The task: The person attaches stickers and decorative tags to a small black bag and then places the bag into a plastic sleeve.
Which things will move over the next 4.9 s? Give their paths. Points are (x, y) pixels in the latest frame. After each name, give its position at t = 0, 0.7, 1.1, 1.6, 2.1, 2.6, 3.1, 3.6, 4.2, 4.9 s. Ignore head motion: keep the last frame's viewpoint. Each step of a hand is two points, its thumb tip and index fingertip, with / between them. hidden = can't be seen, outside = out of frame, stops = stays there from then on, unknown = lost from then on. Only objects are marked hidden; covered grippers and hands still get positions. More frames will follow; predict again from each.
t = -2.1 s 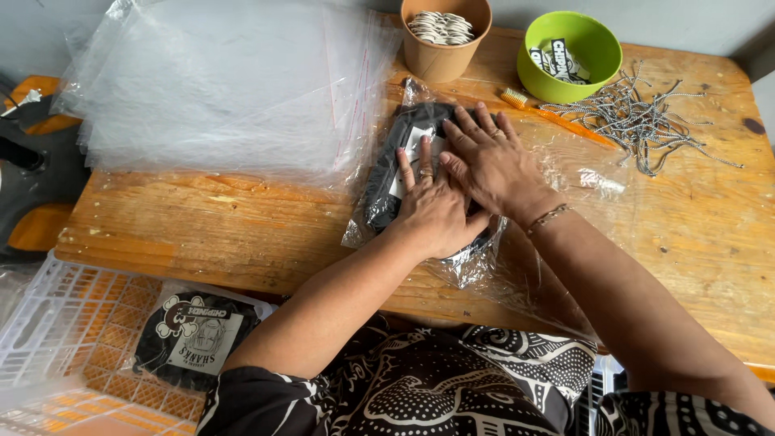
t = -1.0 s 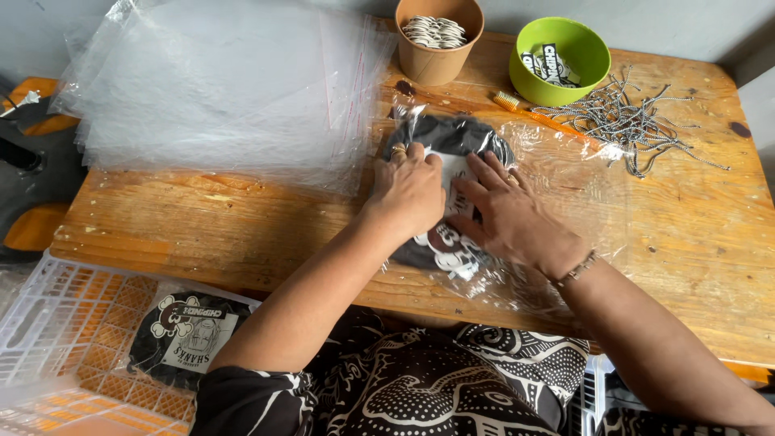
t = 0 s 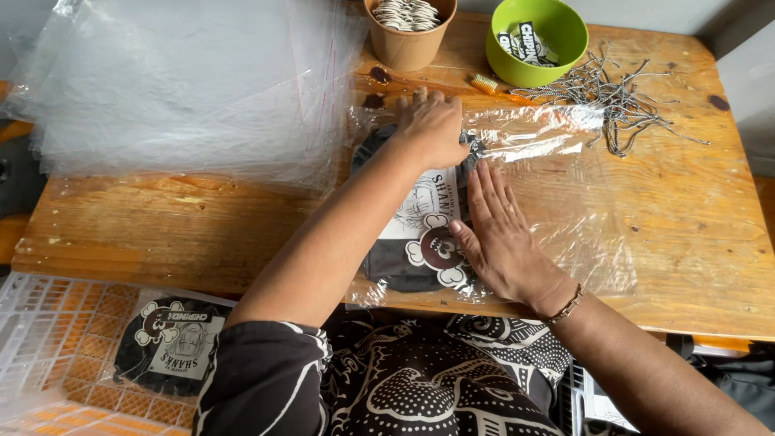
black printed bag in clear plastic sleeve: (419, 208) (431, 215) (435, 201) (489, 96) (491, 106) (493, 141) (462, 171) (459, 183) (468, 192) (473, 176)
left hand: (472, 148)/(453, 114) (418, 107)/(415, 97) (382, 87)/(385, 82) (357, 18)/(355, 24) outside (387, 116)/(380, 107) (385, 207)/(382, 194) (378, 244)/(397, 241) (373, 169)/(379, 196) (393, 171)/(371, 150)
right hand: (448, 220)/(470, 174) (543, 214)/(551, 203) (543, 183)/(535, 186) (652, 28)/(658, 51) (667, 20)/(667, 31) (627, 138)/(624, 152) (583, 228)/(571, 200) (602, 242)/(581, 247) (572, 187)/(563, 209) (552, 150)/(572, 190)

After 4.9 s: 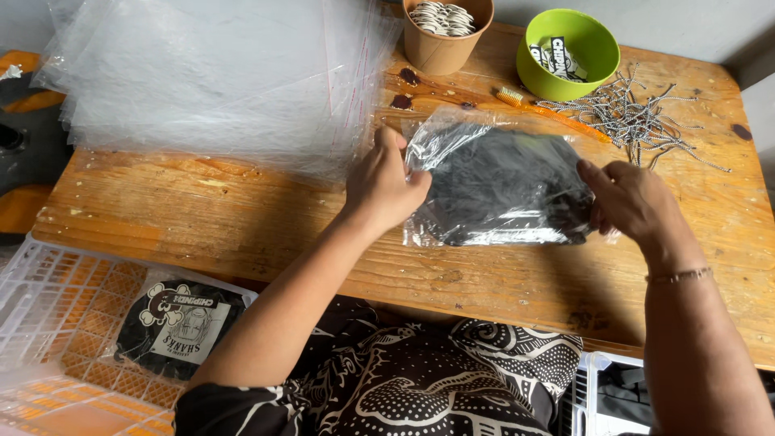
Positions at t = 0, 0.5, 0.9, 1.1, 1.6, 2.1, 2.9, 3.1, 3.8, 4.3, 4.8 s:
black printed bag in clear plastic sleeve: (500, 184) (509, 177) (511, 172) (511, 176) (504, 179) (504, 182) (504, 184) (501, 180) (509, 169) (481, 182) (477, 174)
left hand: (421, 172)/(401, 150) (412, 141)/(402, 135) (504, 161)/(502, 116) (503, 170)/(494, 134) (491, 181)/(489, 144) (492, 186)/(486, 148) (488, 186)/(482, 152) (486, 169)/(483, 152) (459, 153)/(461, 107) (413, 203)/(424, 201) (472, 168)/(456, 126)
right hand: (581, 164)/(597, 206) (574, 154)/(606, 198) (508, 175)/(512, 120) (497, 168)/(517, 132) (512, 166)/(523, 131) (513, 169)/(523, 135) (508, 174)/(520, 139) (506, 169)/(520, 137) (606, 157)/(610, 140) (583, 216)/(588, 215) (485, 162)/(512, 117)

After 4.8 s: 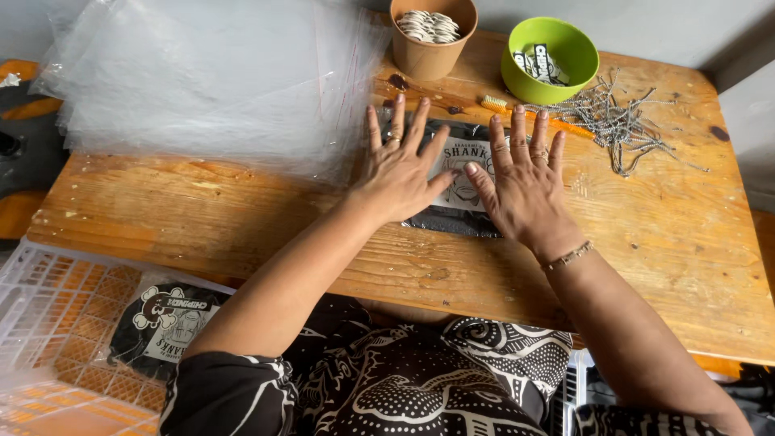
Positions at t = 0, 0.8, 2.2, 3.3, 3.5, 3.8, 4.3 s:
black printed bag in clear plastic sleeve: (463, 173) (460, 176) (462, 180) (493, 187) (508, 148) (428, 143) (263, 175)
left hand: (456, 166)/(442, 127) (448, 191)/(439, 140) (456, 146)/(440, 109) (478, 160)/(478, 147) (470, 151)/(460, 130) (362, 153)/(355, 116) (219, 190)/(190, 170)
right hand: (468, 161)/(495, 118) (401, 168)/(431, 127) (479, 222)/(495, 185) (546, 214)/(535, 198) (562, 218)/(550, 183) (527, 226)/(533, 166) (372, 203)/(348, 166)

